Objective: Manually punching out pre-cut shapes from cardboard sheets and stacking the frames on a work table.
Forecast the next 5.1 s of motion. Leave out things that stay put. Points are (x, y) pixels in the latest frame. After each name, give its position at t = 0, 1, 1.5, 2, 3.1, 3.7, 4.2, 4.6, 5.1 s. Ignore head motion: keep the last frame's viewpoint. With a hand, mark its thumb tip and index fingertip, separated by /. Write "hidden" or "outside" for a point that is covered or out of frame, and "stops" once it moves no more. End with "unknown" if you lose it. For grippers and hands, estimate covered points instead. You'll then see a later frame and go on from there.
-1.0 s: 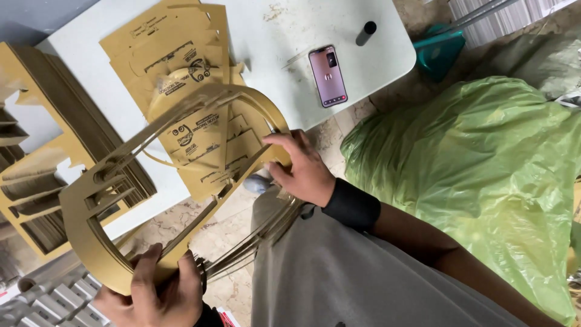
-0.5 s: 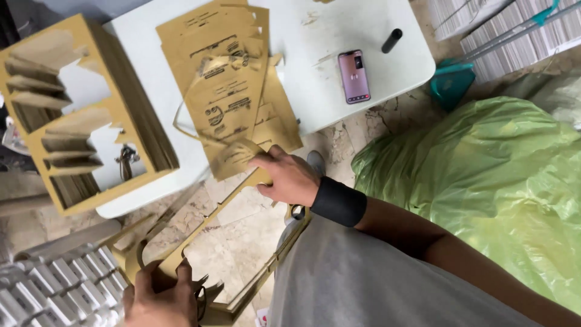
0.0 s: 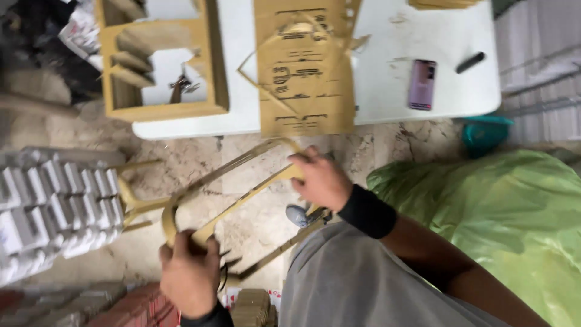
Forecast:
brown die-cut cardboard frames: (245, 198) outside outside (152, 17) outside stops
left hand: (212, 236)/(191, 229) (91, 43)/(69, 19) (97, 18)/(86, 0) (137, 54)/(134, 40) (264, 149)/(262, 139) (273, 221)/(279, 227) (293, 168)/(306, 179) (286, 182)/(295, 186) (292, 173)/(304, 184)
right hand: (296, 177)/(290, 154) (214, 8)/outside (190, 7)/outside (208, 40)/(213, 27) (442, 129)/(446, 131) (437, 112)/(447, 116) (440, 131)/(443, 137) (422, 194)/(411, 185) (452, 101)/(451, 89)

